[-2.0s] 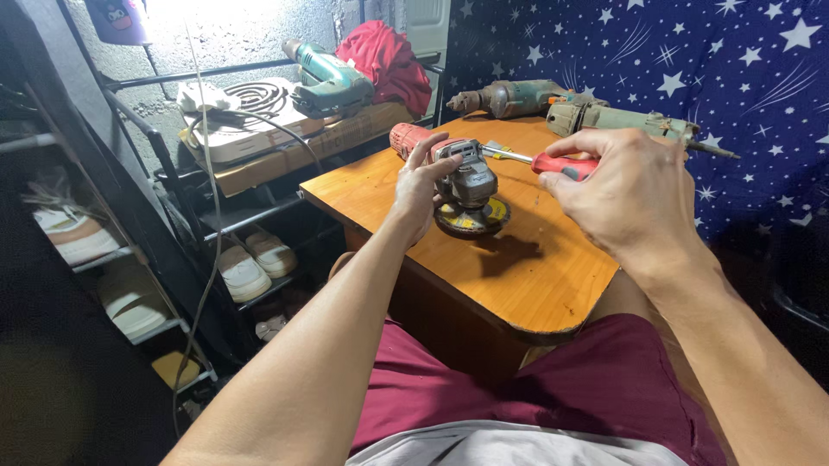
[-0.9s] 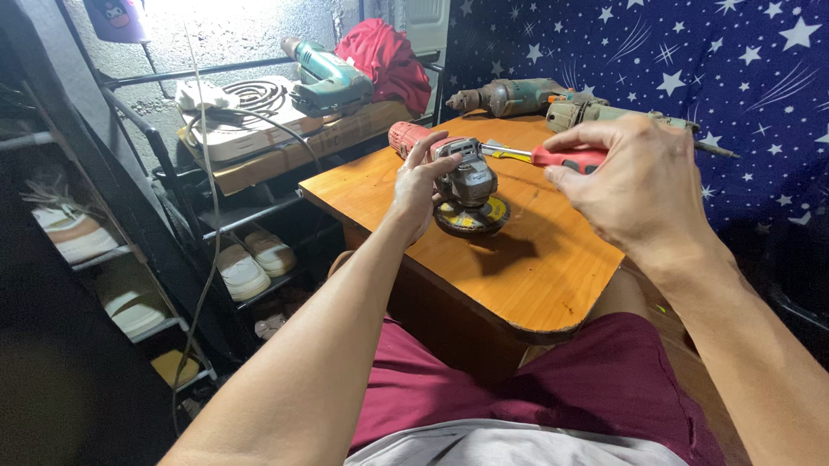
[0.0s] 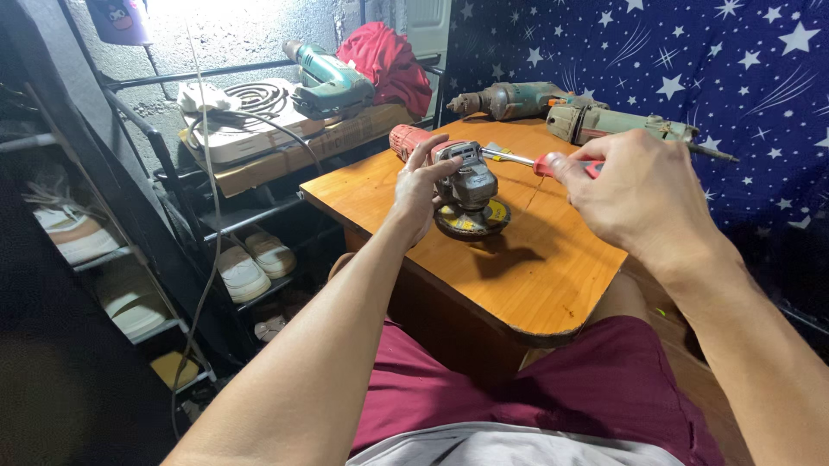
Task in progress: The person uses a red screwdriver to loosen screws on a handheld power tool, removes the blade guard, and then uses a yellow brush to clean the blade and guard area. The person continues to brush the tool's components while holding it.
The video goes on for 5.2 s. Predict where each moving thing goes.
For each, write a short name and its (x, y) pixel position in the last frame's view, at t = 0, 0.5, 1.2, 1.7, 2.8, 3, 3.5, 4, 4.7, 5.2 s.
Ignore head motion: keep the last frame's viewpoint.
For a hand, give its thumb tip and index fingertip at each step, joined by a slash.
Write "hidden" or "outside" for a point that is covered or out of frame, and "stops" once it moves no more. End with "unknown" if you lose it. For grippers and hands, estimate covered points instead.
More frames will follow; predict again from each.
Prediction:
red-handled screwdriver: (545, 166) (550, 170) (550, 178) (556, 172) (508, 137) (512, 130) (546, 183) (554, 186) (513, 200) (497, 199)
right hand: (554, 164)/(572, 172) (548, 187)/(564, 162) (544, 196)/(564, 179) (560, 194)/(577, 165) (481, 149)/(496, 169) (485, 149)/(498, 165) (539, 201)/(551, 211) (539, 204)/(559, 209) (524, 207)/(515, 219) (508, 199)/(499, 220)

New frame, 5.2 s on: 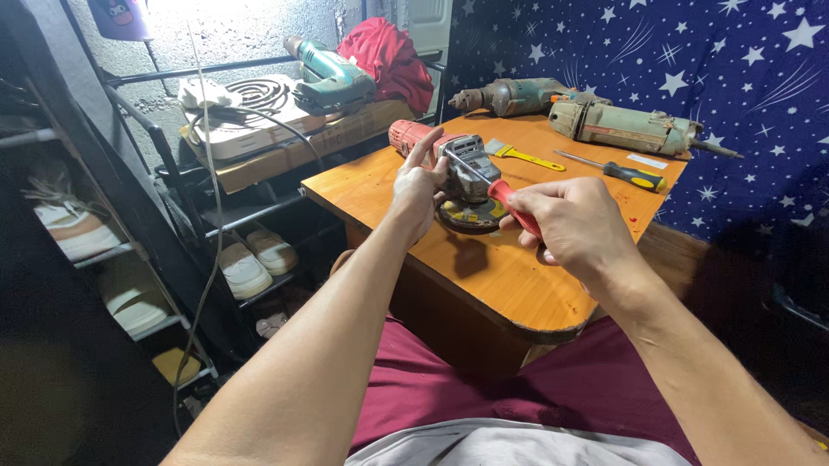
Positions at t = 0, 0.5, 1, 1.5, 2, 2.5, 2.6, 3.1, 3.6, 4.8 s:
red-handled screwdriver: (501, 193) (498, 182) (501, 183) (502, 185) (503, 181) (505, 182) (506, 181) (506, 175) (507, 176) (507, 183)
left hand: (447, 163)/(440, 127) (447, 160)/(445, 131) (447, 160)/(445, 132) (447, 160)/(446, 132) (447, 162)/(446, 132) (447, 164)/(445, 133) (448, 161)/(445, 132) (429, 142)/(439, 171) (425, 143)/(445, 175) (424, 147)/(444, 162)
right hand: (513, 193)/(503, 214) (502, 183)/(491, 195) (502, 193)/(500, 175) (510, 204)/(503, 174) (507, 175)/(496, 193) (514, 200)/(502, 172) (505, 190)/(500, 162) (520, 172)/(510, 189) (514, 191)/(516, 181) (535, 185)/(517, 187)

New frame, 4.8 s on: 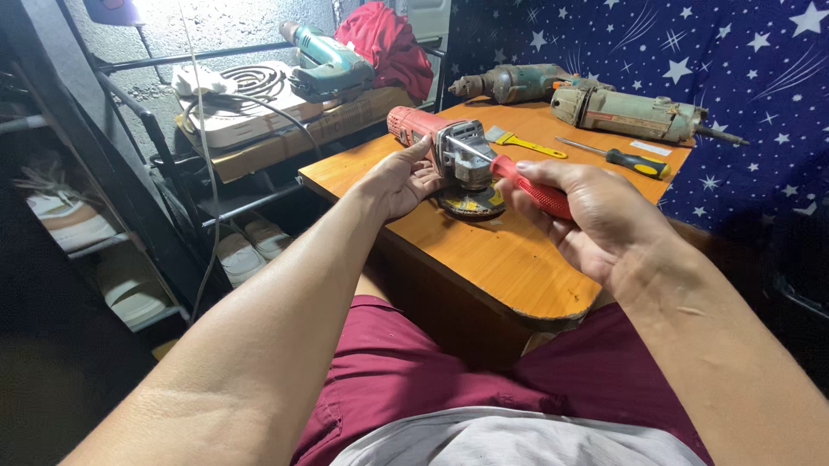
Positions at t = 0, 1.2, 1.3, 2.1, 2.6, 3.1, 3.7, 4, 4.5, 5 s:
right hand: (537, 170)/(518, 172) (519, 168)/(502, 180) (518, 166)/(501, 179) (513, 197)/(510, 170) (517, 160)/(503, 175) (539, 141)/(518, 165) (529, 153)/(505, 163) (523, 168)/(513, 190) (521, 143)/(501, 170) (500, 157)/(526, 142)

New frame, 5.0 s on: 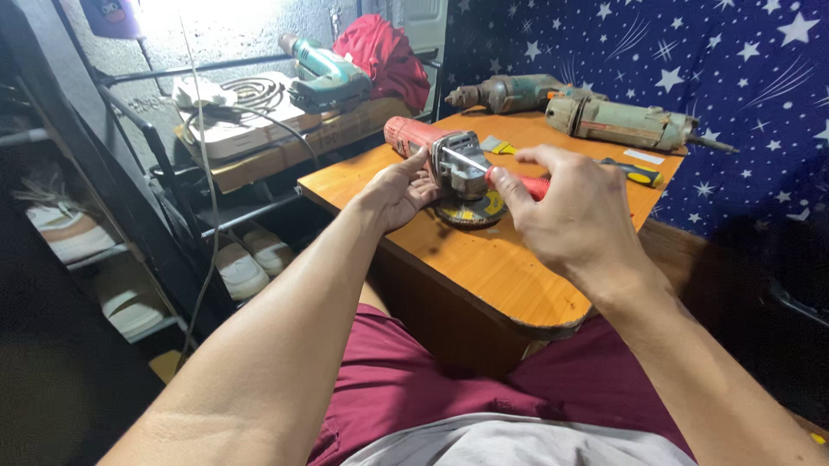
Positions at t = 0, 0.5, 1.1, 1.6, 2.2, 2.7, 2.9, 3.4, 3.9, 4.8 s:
right hand: (494, 171)/(520, 156) (505, 193)/(496, 167) (493, 177)/(493, 153) (491, 173)/(489, 153) (492, 180)/(500, 145) (493, 168)/(504, 142) (509, 174)/(512, 186) (505, 174)/(510, 175) (484, 165)/(499, 171) (497, 179)/(500, 165)

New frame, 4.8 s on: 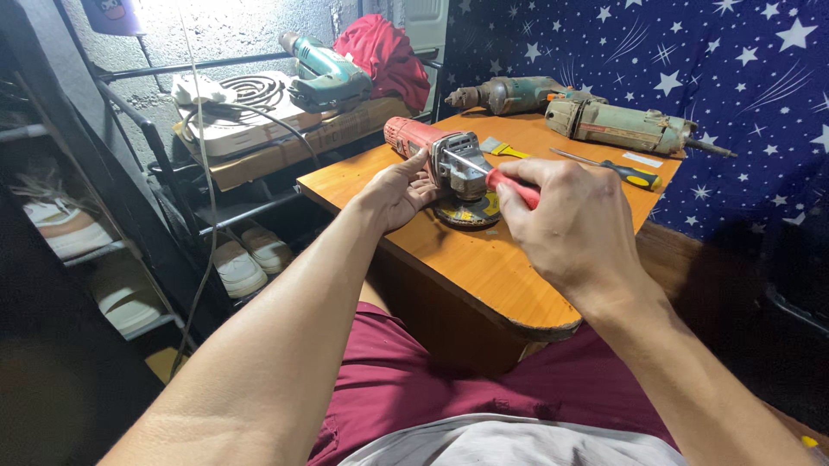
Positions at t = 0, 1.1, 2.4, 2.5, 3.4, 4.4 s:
right hand: (498, 181)/(501, 166) (489, 182)/(503, 173) (503, 187)/(509, 169) (504, 185)/(512, 159) (503, 200)/(515, 182) (503, 194)/(518, 168)

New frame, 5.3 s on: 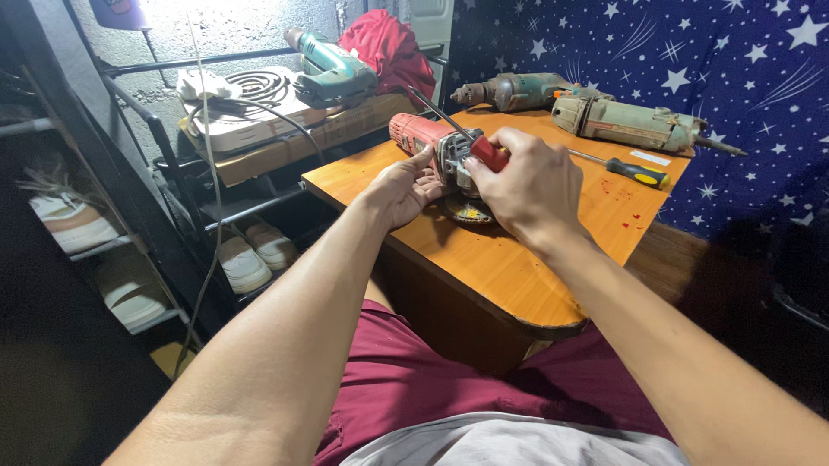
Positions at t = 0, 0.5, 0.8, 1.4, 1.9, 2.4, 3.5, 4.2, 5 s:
red-handled screwdriver: (484, 150) (458, 134) (453, 131) (571, 162) (559, 172) (551, 178) (522, 152) (525, 153) (534, 183)
left hand: (423, 145)/(443, 158) (425, 144)/(443, 157) (423, 147)/(442, 158) (422, 144)/(444, 159) (423, 143)/(445, 158) (423, 145)/(444, 158) (433, 145)/(442, 157) (431, 165)/(436, 160) (436, 152)/(445, 164)
right hand: (467, 160)/(483, 157) (446, 145)/(466, 135) (442, 146)/(462, 143) (549, 182)/(579, 187) (542, 192)/(569, 194) (537, 189)/(548, 196) (470, 165)/(491, 173) (472, 156)/(489, 175) (510, 149)/(504, 169)

